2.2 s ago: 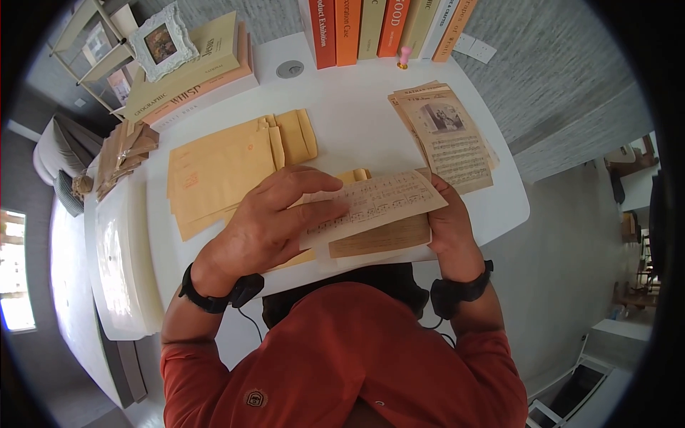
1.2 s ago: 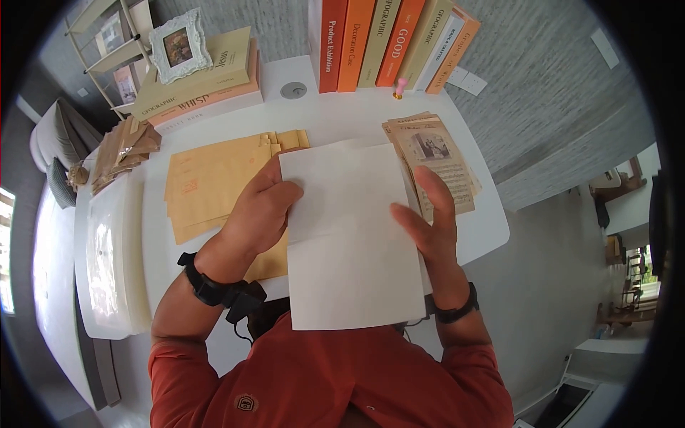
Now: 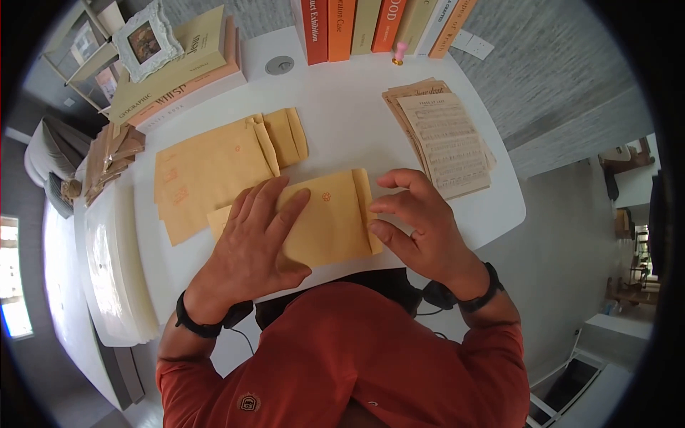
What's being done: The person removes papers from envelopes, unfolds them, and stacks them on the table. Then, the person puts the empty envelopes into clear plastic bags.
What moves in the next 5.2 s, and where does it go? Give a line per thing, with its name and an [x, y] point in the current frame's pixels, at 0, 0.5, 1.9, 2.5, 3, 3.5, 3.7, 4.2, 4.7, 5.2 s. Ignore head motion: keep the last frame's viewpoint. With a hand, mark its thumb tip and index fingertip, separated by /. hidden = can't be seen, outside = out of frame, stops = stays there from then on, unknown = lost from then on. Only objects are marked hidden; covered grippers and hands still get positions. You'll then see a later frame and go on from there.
John Huff advertisement papers: hidden hidden [344, 203] [368, 223] [351, 232] [451, 203] [527, 155] [449, 145] stops
yellow paper envelope: [298, 223] [295, 232] [192, 146] stops
yellow paper envelope: hidden hidden [317, 229] [317, 229] [317, 229] [317, 229] [317, 229] [304, 219] [286, 224] [227, 208]
left hand: [297, 265]/[305, 193] [298, 263]/[306, 210] [272, 229]/[291, 212] [318, 268]/[334, 237] [299, 235]/[295, 211] [310, 204]/[310, 172] [324, 220]/[320, 185] [316, 267]/[318, 189] [300, 261]/[302, 189] [250, 251]/[251, 166]
right hand: [377, 226]/[378, 205] [360, 242]/[353, 213] [398, 170]/[398, 185] [415, 172]/[404, 186] [420, 191]/[408, 186] [527, 188]/[520, 158] [542, 113]/[530, 97] [486, 122]/[491, 110] [353, 224]/[355, 199] [388, 191]/[392, 191]

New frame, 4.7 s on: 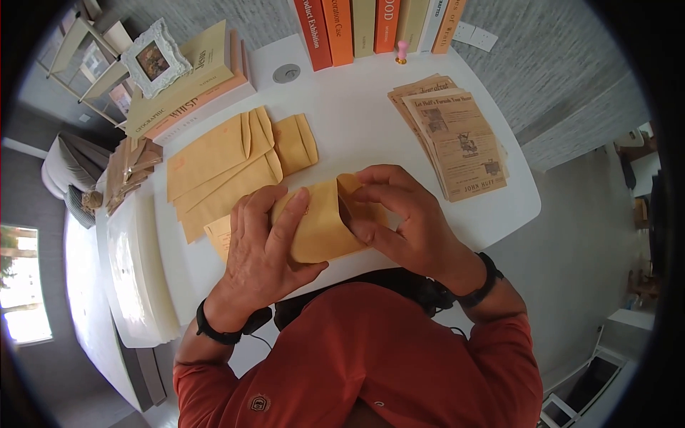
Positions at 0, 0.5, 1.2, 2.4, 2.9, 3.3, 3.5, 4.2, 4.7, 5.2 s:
Dietrich's Sons advertisement papers: hidden [347, 195] [358, 210] [339, 193] [490, 133] [452, 139] stops
yellow paper envelope: [293, 225] [239, 211] [201, 174] stops
yellow paper envelope: hidden [296, 257] [296, 257] [296, 257] [296, 257] [301, 221] [297, 223] [270, 241] [285, 232] [269, 221]
left hand: [311, 261]/[306, 191] [263, 252]/[258, 172] [296, 250]/[306, 230] [270, 190]/[272, 158] [322, 267]/[317, 202] [320, 265]/[318, 192] [316, 271]/[317, 194] [305, 266]/[285, 202] [306, 258]/[312, 207] [289, 261]/[281, 197]
right hand: [358, 223]/[359, 198] [391, 189]/[396, 188] [395, 165]/[401, 156] [411, 218]/[398, 190] [525, 97]/[517, 88] [486, 116]/[492, 107] [403, 204]/[407, 181] [362, 235]/[361, 204] [359, 211]/[354, 195] [419, 171]/[400, 159]

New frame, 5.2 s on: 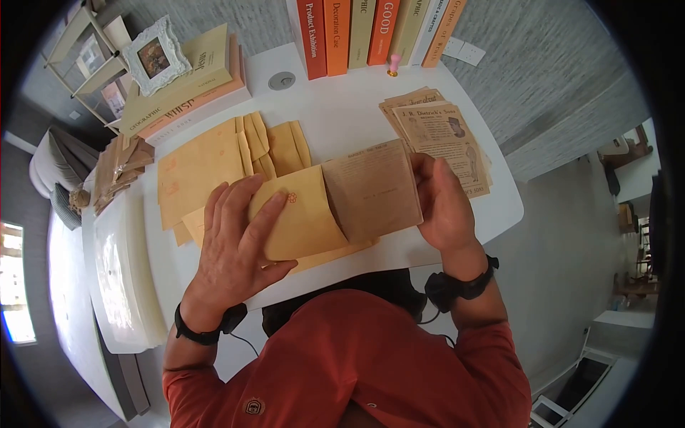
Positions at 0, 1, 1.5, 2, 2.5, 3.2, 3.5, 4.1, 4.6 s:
Ervin Huff / We Want Your Business papers: [370, 193] [342, 218] [348, 229] [345, 231] [317, 212] [338, 223] [466, 144] [441, 148] [441, 148]
yellow paper envelope: [273, 217] [203, 180] stops
yellow paper envelope: [326, 255] [326, 255] [326, 255] [326, 255] [326, 255] [326, 255] [326, 255] [307, 234] [303, 230]
left hand: [284, 262]/[282, 196] [267, 235]/[278, 218] [283, 244]/[297, 234] [282, 252]/[286, 234] [244, 176]/[233, 147] [276, 196]/[281, 158] [297, 265]/[297, 200] [313, 278]/[307, 209] [304, 272]/[300, 201]
right hand: [413, 175]/[395, 164] [392, 173]/[366, 180] [395, 176]/[368, 182] [415, 177]/[374, 182] [372, 226]/[370, 233] [373, 226]/[359, 223] [490, 136]/[483, 126] [472, 134]/[474, 116] [370, 230]/[368, 213]

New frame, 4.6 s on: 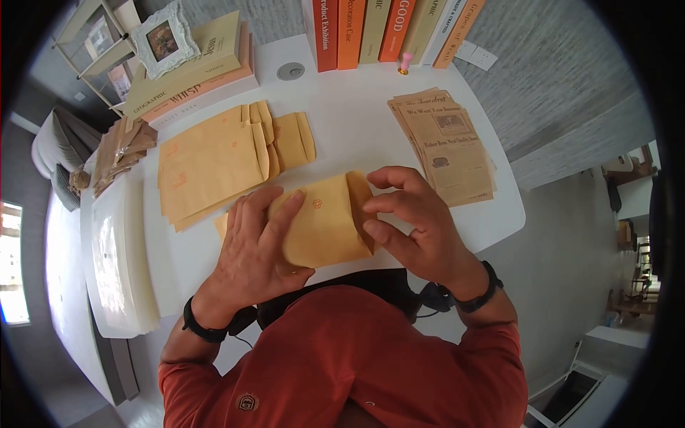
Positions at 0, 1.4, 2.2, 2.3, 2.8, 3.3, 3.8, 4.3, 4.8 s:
Urban J. Dietrich advertisement papers: hidden [340, 200] [330, 205] [335, 213] [488, 146] [445, 149] stops
yellow paper envelope: [303, 223] [218, 176] [218, 176] [218, 176] [218, 176] [218, 176] [218, 176] [218, 176] hidden
yellow paper envelope: hidden [253, 260] [253, 260] [253, 260] [253, 260] [309, 227] [298, 232] [293, 230] [212, 175]
left hand: [301, 265]/[302, 193] [275, 236]/[280, 218] [247, 198]/[269, 181] [245, 191]/[268, 177] [310, 258]/[308, 209] [316, 270]/[318, 202] [305, 269]/[292, 204] [300, 272]/[308, 207] [256, 226]/[263, 169]
right hand: [372, 227]/[370, 209] [395, 174]/[383, 171] [408, 212]/[402, 192] [415, 226]/[405, 204] [530, 137]/[515, 126] [486, 121]/[488, 116] [368, 237]/[370, 207] [363, 216]/[363, 200] [422, 175]/[412, 171]

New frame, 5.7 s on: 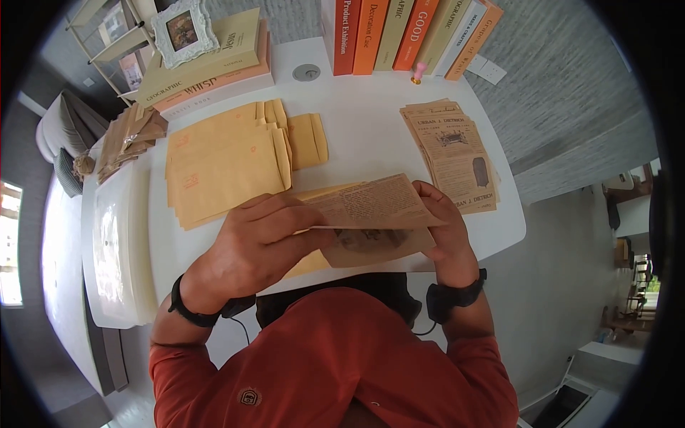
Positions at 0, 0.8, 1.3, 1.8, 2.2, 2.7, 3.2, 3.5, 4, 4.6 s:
dense newsprint papers: [375, 219] [349, 225] [352, 235] [463, 156] [463, 163] stops
Lehr's Furniture Store papers: hidden hidden hidden hidden hidden hidden hidden [403, 218] [417, 223] [444, 198]
yellow paper envelope: [308, 257] [308, 257] [308, 257] [308, 257] [329, 219] [324, 220] [343, 222] [332, 216] [334, 220] [271, 187]
left hand: [308, 252]/[319, 238] [270, 208]/[275, 203] [289, 189]/[298, 161] [326, 265]/[328, 203] [324, 262]/[336, 192] [325, 251]/[341, 197] [332, 261]/[358, 204] [315, 253]/[340, 191] [314, 264]/[343, 194] [243, 234]/[255, 153]
right hand: [411, 199]/[403, 190] [412, 216]/[412, 203] [411, 222]/[412, 213] [495, 150]/[492, 145] [417, 225]/[417, 208] [376, 219]/[388, 192] [383, 210]/[389, 169] [403, 201]/[407, 169] [412, 198]/[417, 185] [457, 175]/[453, 162]

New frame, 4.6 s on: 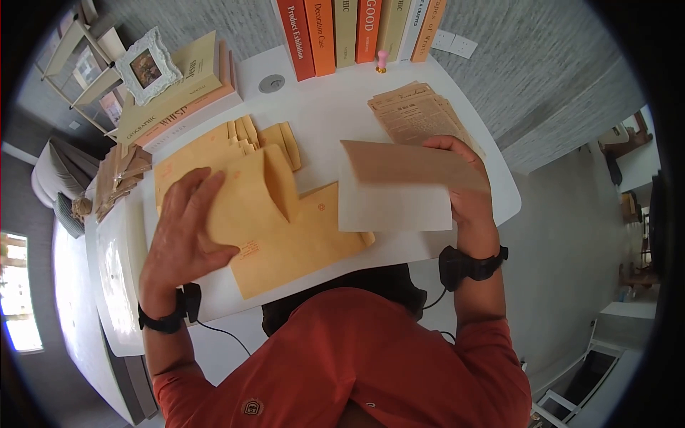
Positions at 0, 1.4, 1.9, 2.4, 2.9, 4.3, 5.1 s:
Lehr's Furniture Store papers: [405, 184] [362, 191] [475, 128] [423, 142] stops
folded sheet-music papers: hidden hidden hidden hidden hidden [381, 167] [338, 217]
yellow paper envelope: [238, 203] [201, 197] [201, 197] [201, 197] [201, 197] hidden hidden
yellow paper envelope: [300, 242] [300, 242] [300, 242] [300, 242] [295, 234] [206, 194] [189, 185]
left hand: [226, 250]/[220, 174] [298, 211]/[310, 206] [311, 272]/[300, 205] [305, 268]/[302, 200] [311, 274]/[308, 205] [221, 224]/[214, 170] [311, 250]/[306, 218]
right hand: [426, 157]/[421, 144] [417, 185]/[399, 174] [508, 115]/[503, 110] [458, 126]/[463, 110] [395, 198]/[389, 180] [436, 160]/[421, 152] [379, 199]/[366, 192]

